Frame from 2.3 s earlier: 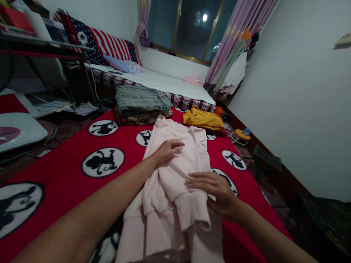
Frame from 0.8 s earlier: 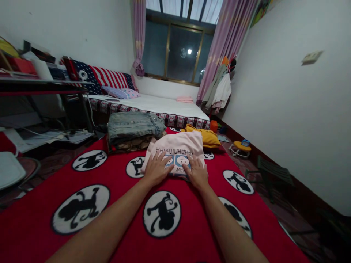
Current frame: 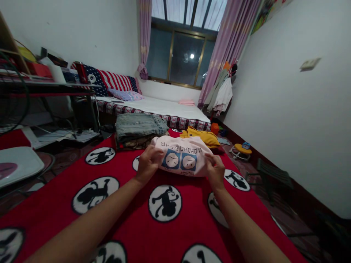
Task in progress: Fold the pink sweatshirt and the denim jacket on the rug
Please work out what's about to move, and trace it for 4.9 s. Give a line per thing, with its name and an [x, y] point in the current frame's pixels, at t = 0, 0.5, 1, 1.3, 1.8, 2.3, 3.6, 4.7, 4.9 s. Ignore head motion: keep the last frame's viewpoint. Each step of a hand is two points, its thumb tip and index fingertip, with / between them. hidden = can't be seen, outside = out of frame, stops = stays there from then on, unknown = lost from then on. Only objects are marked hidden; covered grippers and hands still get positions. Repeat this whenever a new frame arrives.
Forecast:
pink sweatshirt: [181, 155] [177, 170] [174, 171] [173, 173] [175, 166] [174, 170] [174, 164] [172, 164] [170, 162]
left hand: [161, 156]/[163, 156] [158, 148]/[153, 145] [148, 155]/[150, 152] [147, 153]/[145, 148] [155, 145]/[156, 146] [157, 153]/[155, 157] [160, 143]/[156, 139] [158, 158]/[152, 153] [148, 153]/[147, 147]
right hand: [207, 160]/[205, 157] [197, 158]/[201, 151] [175, 152]/[172, 143] [163, 162]/[158, 154] [184, 147]/[184, 146] [167, 151]/[164, 148] [198, 143]/[199, 140] [195, 163]/[198, 156] [195, 159]/[196, 149]

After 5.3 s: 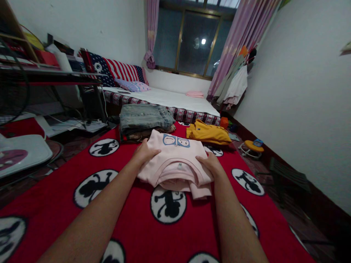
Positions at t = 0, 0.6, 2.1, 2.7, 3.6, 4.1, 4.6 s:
pink sweatshirt: [175, 161] [185, 186] [209, 127] [211, 133] stops
denim jacket: [146, 117] [146, 117] [146, 117] [146, 117] [147, 116] [154, 103] [184, 179]
left hand: [161, 152]/[151, 140] [164, 158]/[172, 149] [147, 141]/[148, 139] [153, 143]/[154, 142] [136, 126]/[128, 119] [137, 82]/[140, 85] [177, 244]/[192, 237]
right hand: [196, 158]/[200, 154] [202, 147]/[207, 144] [219, 115]/[228, 111] [193, 149]/[196, 141] [185, 168]/[188, 161] [194, 161]/[193, 160] [238, 166]/[219, 159]

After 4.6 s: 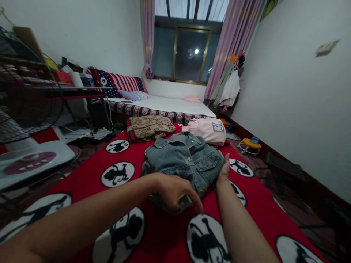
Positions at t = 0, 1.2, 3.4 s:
denim jacket: [185, 164] [185, 169] [186, 142]
left hand: [181, 200]/[192, 195] [176, 153]/[175, 149] [151, 143]/[141, 131]
right hand: [228, 153]/[213, 150] [223, 152]/[227, 149] [210, 119]/[210, 114]

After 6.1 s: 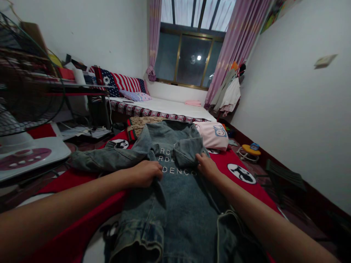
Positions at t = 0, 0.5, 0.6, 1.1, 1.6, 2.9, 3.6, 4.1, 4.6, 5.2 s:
denim jacket: [178, 186] [171, 188] [172, 190] [171, 184] [173, 185] [172, 186] [170, 185] [175, 185] [171, 183] [171, 183]
left hand: [150, 178]/[159, 183] [113, 170]/[119, 179] [135, 161]/[141, 167] [151, 136]/[146, 122] [151, 134]/[145, 123] [167, 152]/[168, 146] [167, 152]/[167, 146] [166, 152]/[167, 146] [167, 152]/[168, 146] [164, 150]/[167, 145]
right hand: [201, 163]/[196, 159] [251, 163]/[249, 160] [242, 155]/[241, 147] [209, 147]/[218, 135] [204, 144]/[214, 135] [200, 155]/[198, 154] [248, 222]/[251, 213] [274, 237]/[278, 254] [240, 207]/[244, 209] [174, 167]/[175, 160]

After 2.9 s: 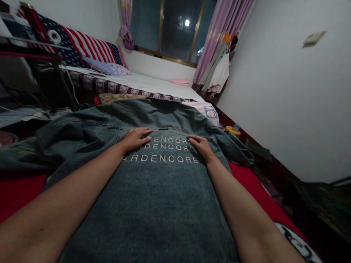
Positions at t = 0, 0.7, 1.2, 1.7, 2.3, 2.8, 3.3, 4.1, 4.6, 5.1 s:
denim jacket: [159, 174] [156, 178] [162, 181] [155, 179] [155, 179] [156, 181] [159, 182] [164, 186] [176, 183] [179, 173]
left hand: [150, 138]/[152, 130] [151, 137]/[151, 130] [150, 137]/[151, 130] [151, 137]/[152, 130] [147, 135]/[150, 129] [43, 141]/[61, 122] unknown
right hand: [189, 139]/[187, 137] [239, 204]/[240, 193] [268, 222]/[270, 235] [236, 196]/[238, 195] [160, 155]/[161, 146] [162, 154]/[161, 148] [162, 155]/[160, 148] [167, 148]/[170, 133] [188, 120]/[187, 116] [180, 137]/[190, 125]

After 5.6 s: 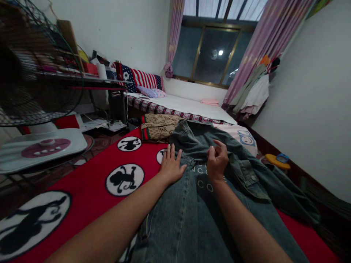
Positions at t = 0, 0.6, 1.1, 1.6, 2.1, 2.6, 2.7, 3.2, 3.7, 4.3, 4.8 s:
denim jacket: [204, 190] [203, 180] [202, 180] [200, 180] [209, 187] [209, 187] [209, 189] [210, 200] [217, 198] [212, 198] [213, 198]
right hand: [212, 146]/[213, 141] [194, 122]/[195, 118] unknown

